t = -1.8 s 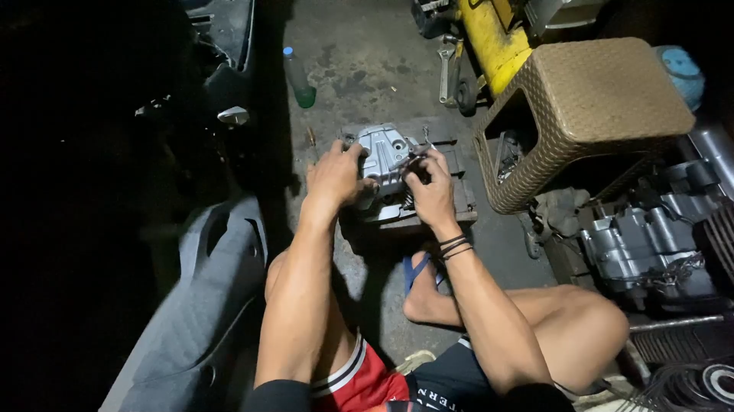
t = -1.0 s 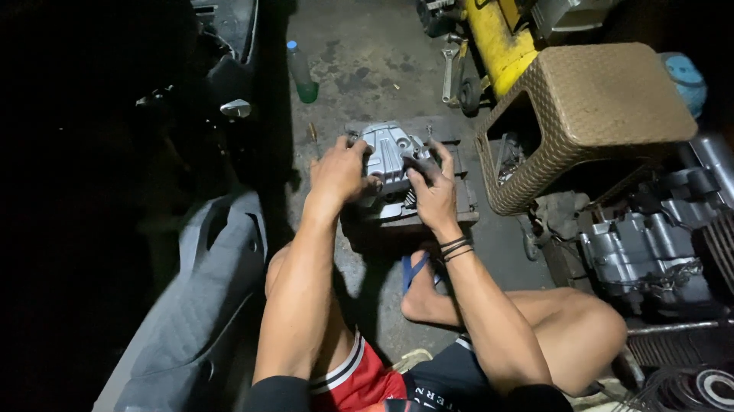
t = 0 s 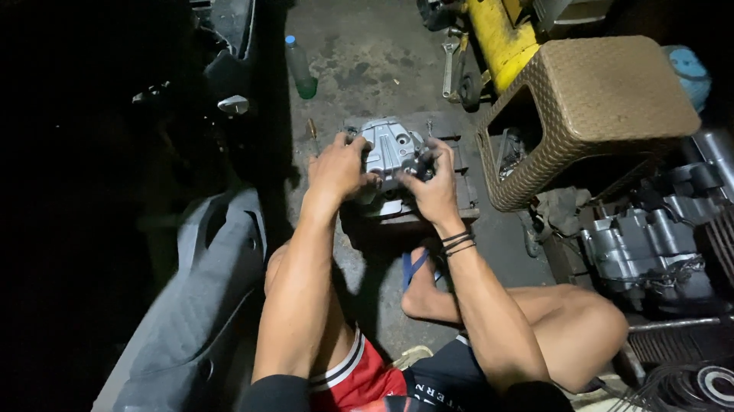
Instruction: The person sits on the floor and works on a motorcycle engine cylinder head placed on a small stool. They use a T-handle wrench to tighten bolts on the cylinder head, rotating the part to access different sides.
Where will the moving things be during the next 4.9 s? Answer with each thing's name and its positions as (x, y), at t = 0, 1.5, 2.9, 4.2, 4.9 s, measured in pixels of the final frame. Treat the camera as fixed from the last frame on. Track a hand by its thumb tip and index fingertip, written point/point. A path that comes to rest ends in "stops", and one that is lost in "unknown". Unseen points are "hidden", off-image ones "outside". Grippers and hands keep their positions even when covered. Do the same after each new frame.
metal T-handle wrench: (420, 166) (417, 167) (537, 113) (441, 136) (462, 99)
left hand: (369, 180)/(364, 149) (368, 180)/(365, 151) (375, 175)/(364, 148) (356, 145)/(342, 164) (346, 136)/(337, 152)
right hand: (396, 175)/(422, 158) (392, 182)/(415, 149) (523, 125)/(510, 108) (428, 142)/(429, 156) (458, 112)/(469, 119)

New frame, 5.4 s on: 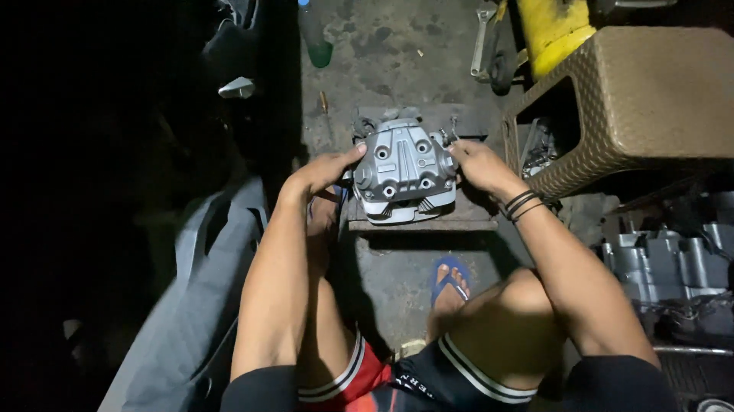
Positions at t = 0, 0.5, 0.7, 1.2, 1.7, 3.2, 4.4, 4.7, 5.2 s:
silver motorcycle cylinder head: (404, 171) (395, 173) (393, 173) (399, 181) (404, 175) (402, 155) (406, 149) stops
metal T-handle wrench: (448, 140) (441, 146) (434, 144) (437, 145) (436, 131) (443, 106) (513, 63) (498, 90) (452, 105)
left hand: (371, 145)/(356, 163) (367, 142)/(355, 158) (365, 144)/(354, 155) (368, 165)/(355, 165) (386, 173)/(371, 163) (377, 176)/(389, 155) (359, 130)/(358, 113) (371, 152)/(367, 123) (374, 153)/(371, 124)
right hand: (451, 150)/(448, 152) (441, 151)/(437, 155) (440, 150)/(433, 154) (442, 154)/(440, 150) (436, 144)/(439, 137) (440, 129)/(444, 110) (509, 88)/(510, 73) (487, 97)/(501, 93) (444, 107)/(458, 109)

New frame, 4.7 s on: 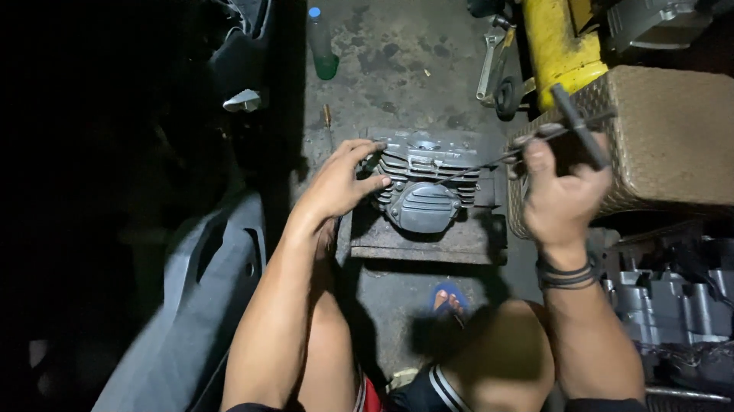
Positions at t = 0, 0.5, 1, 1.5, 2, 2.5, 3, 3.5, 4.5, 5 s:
metal T-handle wrench: (545, 137) (486, 145) (479, 146) (473, 153) (475, 145) (476, 150) (487, 149) (487, 152) (487, 155) (482, 156)
left hand: (385, 183)/(382, 148) (388, 185)/(386, 150) (387, 185)/(385, 149) (386, 184)/(383, 147) (387, 183)/(384, 147) (388, 185)/(384, 148) (374, 176)/(380, 161) (373, 175)/(375, 168) (368, 182)/(373, 171) (368, 166)/(361, 149)
right hand: (530, 144)/(548, 141) (476, 146)/(493, 151) (463, 148)/(485, 157) (466, 154)/(479, 159) (462, 146)/(482, 155) (458, 152)/(476, 158) (460, 166)/(468, 160) (457, 166)/(467, 163) (461, 165)/(464, 159) (456, 169)/(462, 158)

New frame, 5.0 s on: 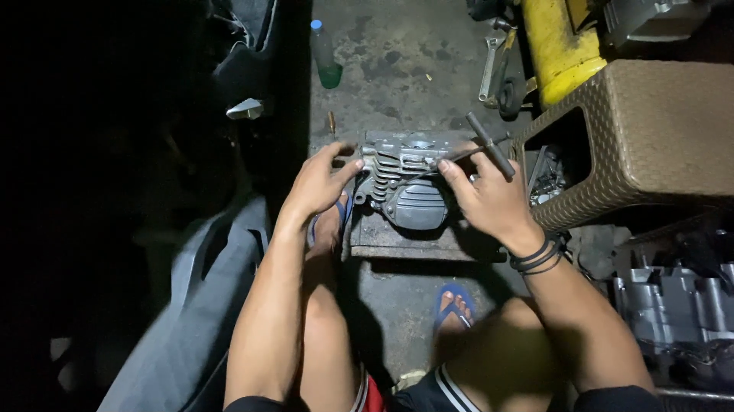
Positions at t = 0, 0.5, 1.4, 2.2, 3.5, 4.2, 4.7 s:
silver motorcycle cylinder head: (414, 181) (416, 183) (415, 191) (417, 200) stops
metal T-handle wrench: (470, 151) (465, 147) (456, 172) (522, 140) (448, 207) stops
left hand: (361, 167)/(355, 152) (400, 185)/(398, 147) (399, 222)/(389, 205) (389, 204)/(382, 189) (383, 204)/(377, 173) (429, 225)/(430, 204) (382, 189)/(380, 165)
right hand: (445, 165)/(451, 154) (463, 165)/(467, 161) (465, 187)/(466, 184) (528, 145)/(513, 141) (446, 218)/(448, 205) (465, 205)/(471, 195) (474, 223)/(484, 189)

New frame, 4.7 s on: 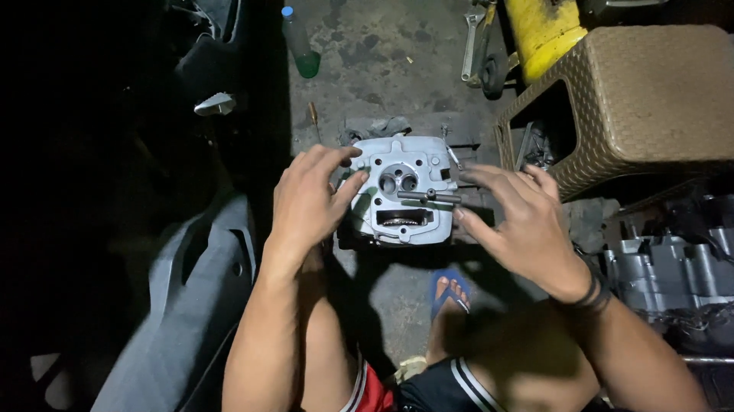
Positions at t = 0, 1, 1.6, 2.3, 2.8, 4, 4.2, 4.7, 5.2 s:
metal T-handle wrench: (430, 198) (433, 191) (448, 192) (432, 183) stops
left hand: (363, 179)/(358, 155) (415, 213)/(414, 184) (367, 174)/(362, 151) (365, 190)/(363, 166) (356, 198)/(356, 163) (413, 231)/(382, 185) (419, 230)/(381, 186) (413, 239)/(383, 188) (413, 238)/(384, 183)
right hand: (457, 208)/(466, 173) (455, 204)/(450, 185) (483, 209)/(465, 193) (485, 180)/(479, 163) (458, 189)/(459, 164) (456, 195)/(450, 173) stops

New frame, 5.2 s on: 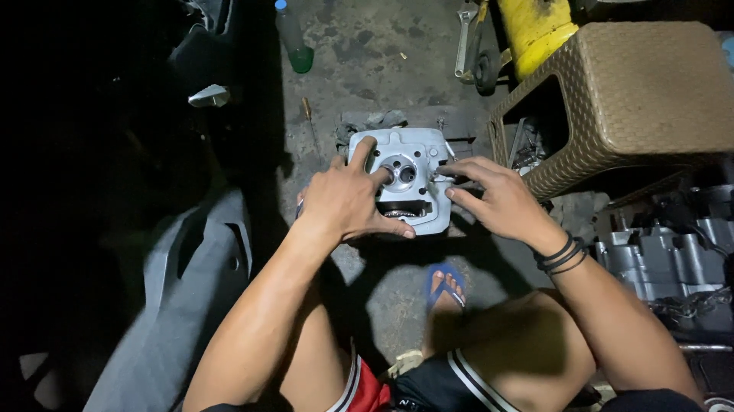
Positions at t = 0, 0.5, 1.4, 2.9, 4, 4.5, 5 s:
metal T-handle wrench: (432, 177) (436, 177) (443, 178) (441, 188) stops
right hand: (449, 193)/(445, 172) (450, 190)/(447, 168) (446, 190)/(442, 174) (422, 194)/(433, 191) (424, 194)/(432, 190) (421, 196)/(441, 183) (422, 194)/(440, 185)

